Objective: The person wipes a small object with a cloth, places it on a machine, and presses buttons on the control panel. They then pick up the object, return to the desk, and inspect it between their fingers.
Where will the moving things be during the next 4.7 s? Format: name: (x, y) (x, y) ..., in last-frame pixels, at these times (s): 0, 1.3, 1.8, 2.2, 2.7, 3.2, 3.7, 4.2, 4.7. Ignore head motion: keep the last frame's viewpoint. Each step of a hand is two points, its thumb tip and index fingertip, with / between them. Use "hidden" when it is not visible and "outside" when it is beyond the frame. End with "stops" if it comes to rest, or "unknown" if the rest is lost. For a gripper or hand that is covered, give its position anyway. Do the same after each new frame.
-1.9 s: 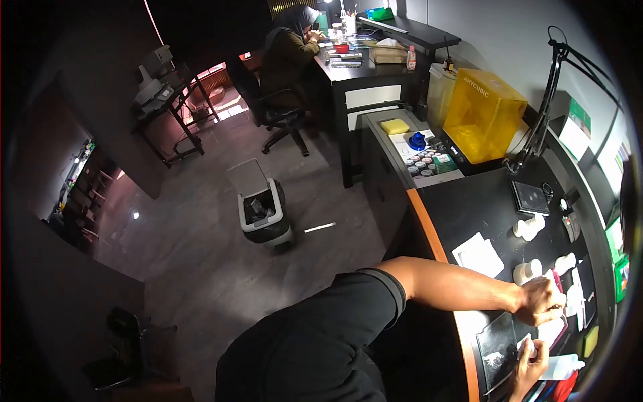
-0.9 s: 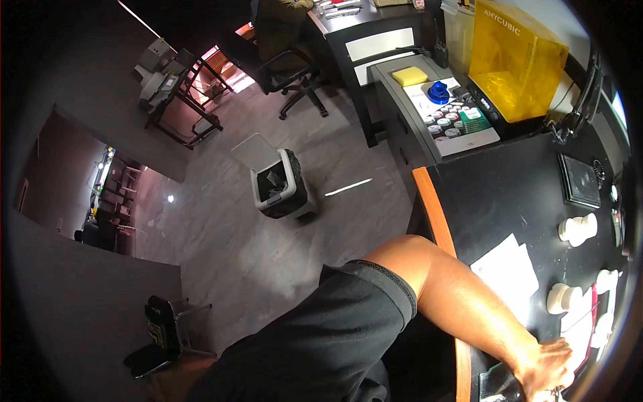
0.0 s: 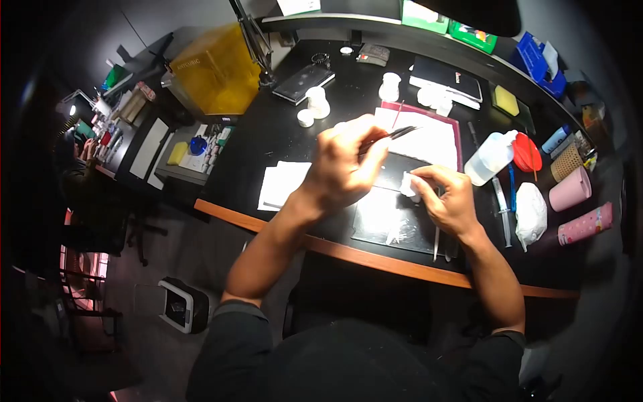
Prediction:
crumpled white tissue: (409, 185) (384, 160) hidden hidden hidden hidden hidden hidden hidden
thin black brush: (392, 137) (313, 181) hidden hidden hidden hidden hidden hidden hidden
left hand: (382, 143)/(384, 137) (306, 208)/(311, 200) (159, 244)/(155, 245) (119, 353)/(117, 346) (87, 366)/(92, 363) outside (91, 388)/(92, 387) (73, 342)/(77, 346) (62, 314)/(64, 314)
right hand: (416, 182)/(417, 175) (400, 204)/(387, 192) (239, 172)/(247, 174) (96, 252)/(95, 250) (60, 308)/(66, 310) (76, 366)/(79, 367) (76, 379)/(78, 375) (57, 322)/(59, 320) (42, 295)/(42, 295)

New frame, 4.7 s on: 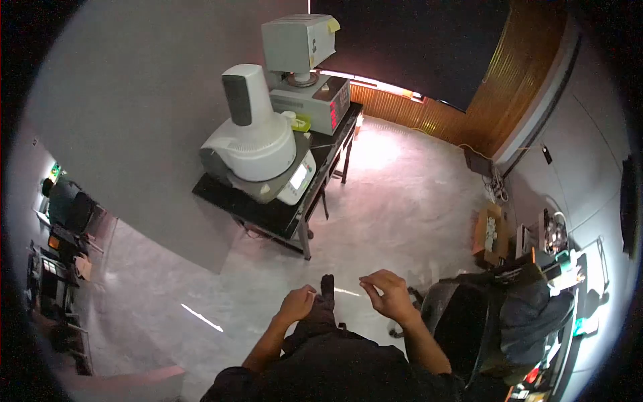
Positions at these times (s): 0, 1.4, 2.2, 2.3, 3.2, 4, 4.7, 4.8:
left hand: (312, 294)/(313, 294) (354, 165)/(328, 157) (347, 157)/(327, 160) stops
right hand: (365, 285)/(364, 281) (367, 102)/(364, 97) (355, 104)/(349, 97) (355, 103)/(349, 96) (354, 104)/(347, 95) (359, 126)/(348, 118) (359, 123)/(347, 110) (359, 122)/(347, 110)

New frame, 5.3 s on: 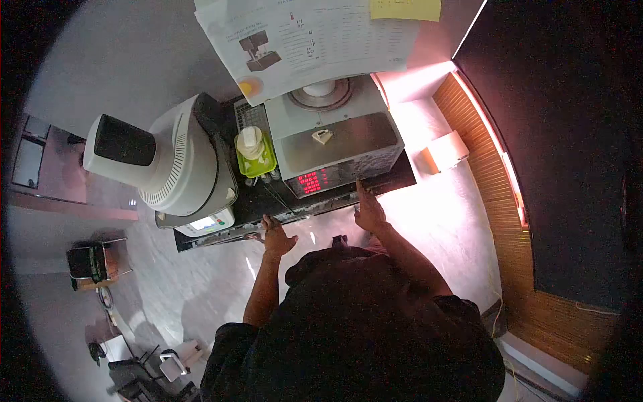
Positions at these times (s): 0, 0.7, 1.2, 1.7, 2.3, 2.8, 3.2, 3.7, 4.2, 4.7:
left hand: (297, 237)/(272, 218) (297, 238)/(271, 218) (298, 239)/(271, 218) (298, 237)/(271, 219) (297, 238)/(272, 218) (285, 201)/(278, 194) (318, 154)/(306, 134) (323, 151)/(312, 132) (324, 151)/(315, 133) (326, 156)/(317, 141)
right hand: (358, 211)/(361, 179) (350, 213)/(357, 175) (347, 213)/(357, 176) (348, 212)/(357, 174) (358, 219)/(356, 196) stops

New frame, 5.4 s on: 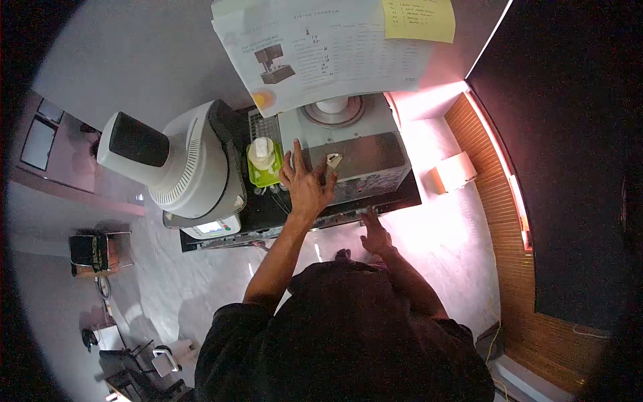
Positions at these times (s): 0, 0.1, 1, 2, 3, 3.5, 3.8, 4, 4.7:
left hand: (332, 174)/(325, 158) (333, 173)/(322, 156) (292, 237)/(267, 221) (301, 243)/(268, 221) stops
right hand: (363, 237)/(363, 214) (363, 237)/(362, 213) (352, 201)/(353, 185) (336, 175)/(339, 146) (332, 176)/(333, 150) (334, 176)/(334, 153) (338, 173)/(340, 150) stops

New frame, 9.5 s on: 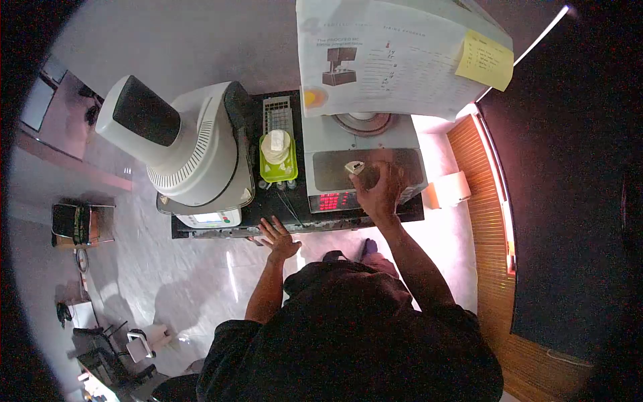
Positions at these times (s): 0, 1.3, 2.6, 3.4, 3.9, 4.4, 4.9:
right hand: (357, 177)/(375, 164) (353, 176)/(370, 150) (361, 177)/(366, 158) (361, 175)/(366, 154) stops

